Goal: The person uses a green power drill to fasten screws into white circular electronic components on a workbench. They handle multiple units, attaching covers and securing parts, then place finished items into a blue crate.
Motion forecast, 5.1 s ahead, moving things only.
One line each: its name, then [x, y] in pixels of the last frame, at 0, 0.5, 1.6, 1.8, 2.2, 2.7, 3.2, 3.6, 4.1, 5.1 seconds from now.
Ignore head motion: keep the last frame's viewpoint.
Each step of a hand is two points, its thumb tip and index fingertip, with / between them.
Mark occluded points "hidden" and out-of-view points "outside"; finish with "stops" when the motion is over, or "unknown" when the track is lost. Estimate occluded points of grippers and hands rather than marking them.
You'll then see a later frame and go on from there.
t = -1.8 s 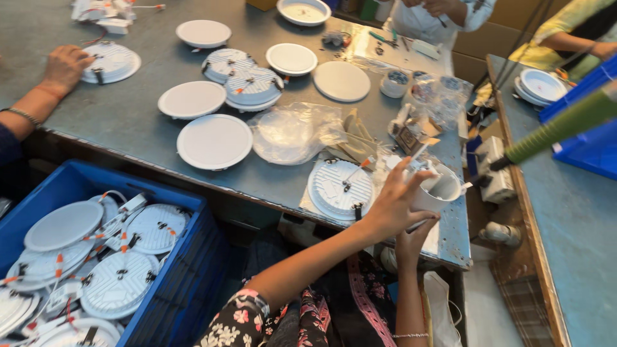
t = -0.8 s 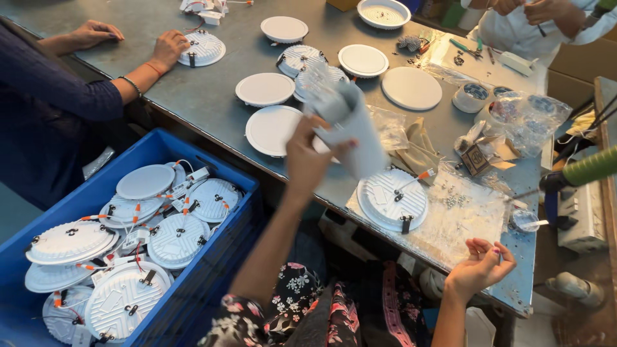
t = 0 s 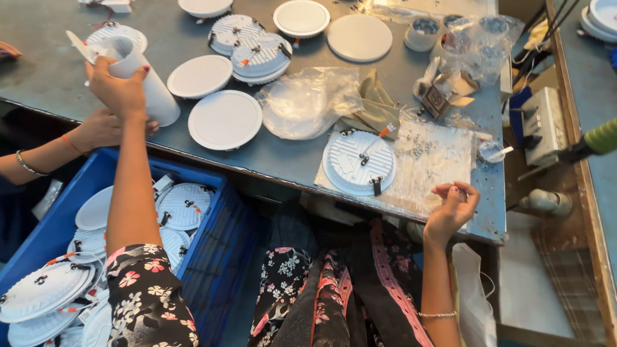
white cylindrical tube housing: [143, 82] [117, 73] hidden hidden hidden hidden hidden hidden hidden hidden
round white LED light housing: [360, 162] [360, 162] [364, 170] [370, 178] [375, 179] [376, 174] [369, 177] [370, 176] stops
left hand: [147, 69]/[119, 65] [122, 77]/[85, 53] [352, 148]/[345, 126] [368, 151]/[375, 130] [366, 181]/[368, 160] [364, 204]/[377, 182] [373, 203]/[372, 185] [376, 204]/[376, 187] [372, 205]/[374, 188] [368, 183]/[368, 179]
right hand: [454, 189]/[458, 183] [427, 183]/[427, 183] [360, 206]/[370, 190] [375, 203]/[378, 192] [380, 186]/[382, 172] [366, 205]/[373, 191] [365, 173]/[371, 169] [382, 172]/[381, 166] [381, 180]/[377, 174] [384, 179]/[379, 177]

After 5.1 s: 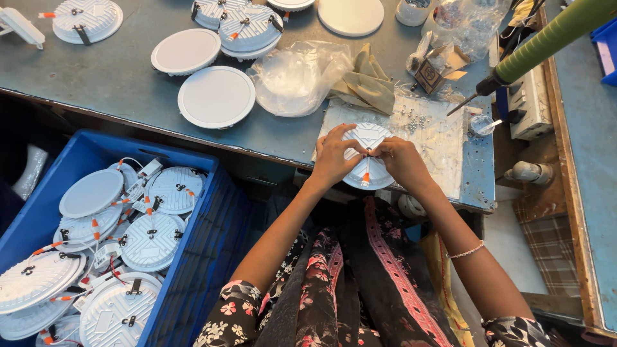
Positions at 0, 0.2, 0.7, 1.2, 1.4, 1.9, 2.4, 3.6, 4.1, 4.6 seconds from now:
green electric screwdriver: [550, 40] [550, 40] [550, 40] [550, 40] [547, 73] [358, 92] [369, 76] [359, 61] [345, 64] [369, 66]
right hand: [378, 154]/[373, 152] [380, 156]/[375, 154] [381, 164]/[371, 156] [607, 62]/[610, 55] outside/[611, 42] [584, 66]/[506, 72] [471, 103]/[431, 92] [429, 85]/[398, 85] [466, 85]/[422, 80] [449, 92]/[415, 90]

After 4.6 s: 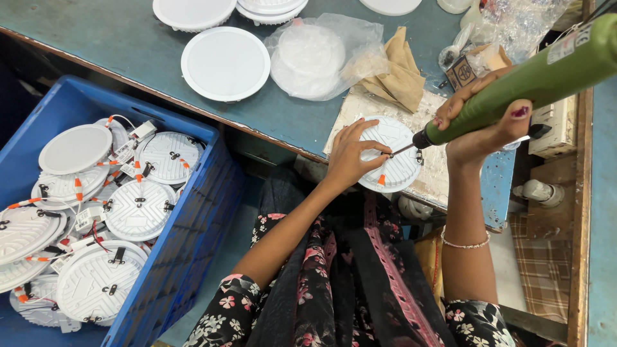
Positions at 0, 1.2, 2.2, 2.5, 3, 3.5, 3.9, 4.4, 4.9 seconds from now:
green electric screwdriver: [521, 85] [517, 90] [529, 85] [526, 91] [510, 114] [507, 88] [539, 106] [531, 101] [519, 95]
left hand: [385, 160]/[388, 153] [386, 159]/[388, 153] [383, 163]/[383, 156] [383, 162]/[383, 156] [374, 134]/[382, 126] [366, 131]/[377, 127] [366, 131]/[377, 132] stops
right hand: [532, 110]/[478, 97] [509, 115]/[467, 102] [552, 108]/[483, 93] [549, 121]/[485, 97] [534, 145]/[491, 112] [529, 124]/[484, 93] [569, 129]/[512, 102] [552, 130]/[500, 102] [528, 140]/[473, 107]

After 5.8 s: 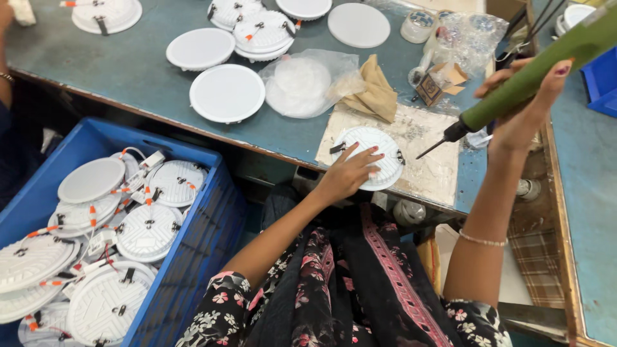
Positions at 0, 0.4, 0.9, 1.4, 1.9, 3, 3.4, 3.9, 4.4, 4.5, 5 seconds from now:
round white LED light housing: [369, 158] [369, 133] [369, 145] stops
green electric screwdriver: [530, 77] [614, 80] stops
clear plastic bag: [308, 83] [308, 83] [308, 83] [317, 77] [316, 69] [363, 193] [343, 176] [357, 196] [449, 246] [468, 266] hidden
round white diffuser cover: [296, 93] [296, 93] [296, 93] [296, 93] [296, 93] [296, 93] [296, 93] [296, 93] [296, 93] [296, 93] [308, 109]
left hand: [368, 174]/[377, 168] [339, 122]/[346, 121] [326, 125]/[333, 128] [314, 88]/[305, 75] [290, 23]/[291, 30] [373, 180]/[374, 151] [336, 173]/[356, 167] [346, 188]/[361, 182] [336, 175]/[344, 173] [315, 150]/[321, 142] [305, 114]/[303, 106]
right hand: [549, 79]/[519, 70] [475, 295]/[476, 282] [476, 330]/[461, 312] [432, 319]/[424, 294] [349, 151]/[349, 142] [355, 184]/[364, 164] [352, 176]/[351, 153] [360, 195]/[372, 170] [461, 258]/[455, 252] [468, 267]/[466, 267] [445, 312]/[445, 305]

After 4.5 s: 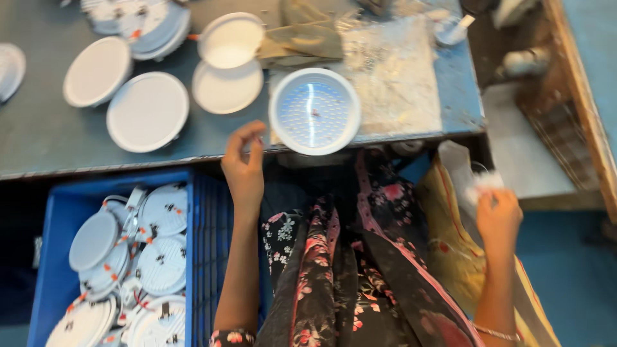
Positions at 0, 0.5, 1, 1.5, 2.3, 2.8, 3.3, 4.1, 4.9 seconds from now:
round white LED light housing: [314, 111] [314, 111] [314, 111] [314, 111] [332, 124] [353, 124] [345, 118] [342, 125] [332, 116]
round white diffuser cover: [228, 87] [236, 91] [338, 185] [356, 183] [415, 182] [355, 166] [347, 160] [341, 154] [325, 133]
left hand: [259, 143]/[262, 131] [234, 104]/[226, 97] [311, 190]/[299, 178] [315, 176]/[316, 157] [331, 94]/[324, 85] [334, 124]/[323, 122] [324, 130]/[314, 127] [323, 138]/[329, 120] [335, 134]/[335, 98]
right hand: [483, 192]/[481, 191] [473, 238]/[473, 229] [373, 204]/[373, 151] [402, 184]/[399, 170] [454, 194]/[454, 181] [391, 182]/[383, 174] [381, 173]/[376, 165] [373, 168]/[364, 159] [352, 121]/[352, 111]

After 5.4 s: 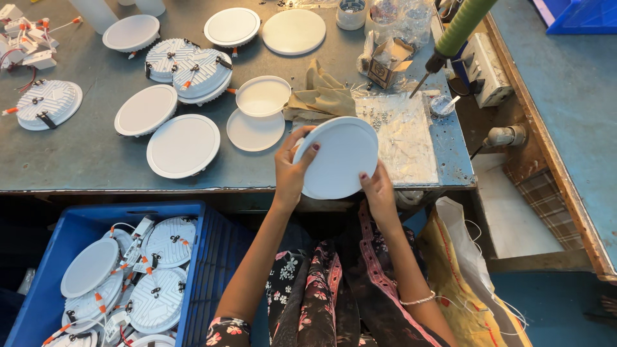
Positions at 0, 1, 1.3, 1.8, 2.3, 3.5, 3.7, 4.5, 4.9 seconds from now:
round white LED light housing: [336, 158] [347, 163] [351, 156] [353, 174] [353, 174] [360, 172] [359, 172] [360, 173] [350, 179]
round white diffuser cover: [336, 158] [347, 163] [353, 164] [353, 182] [354, 184] [362, 183] [360, 182] [362, 181] [352, 186]
left hand: [321, 147]/[318, 130] [333, 153]/[327, 134] [353, 169]/[350, 136] [355, 186]/[362, 140] [361, 190]/[355, 142] [355, 188]/[356, 165] [356, 187]/[356, 164] [356, 187]/[356, 165] [362, 189]/[360, 164]
right hand: [362, 172]/[367, 155] [370, 181]/[371, 163] [369, 171]/[371, 144] [367, 155]/[365, 160] [366, 151]/[368, 161] [386, 128]/[379, 129] [378, 128]/[378, 125] [384, 149]/[380, 148] [369, 179]/[365, 181]

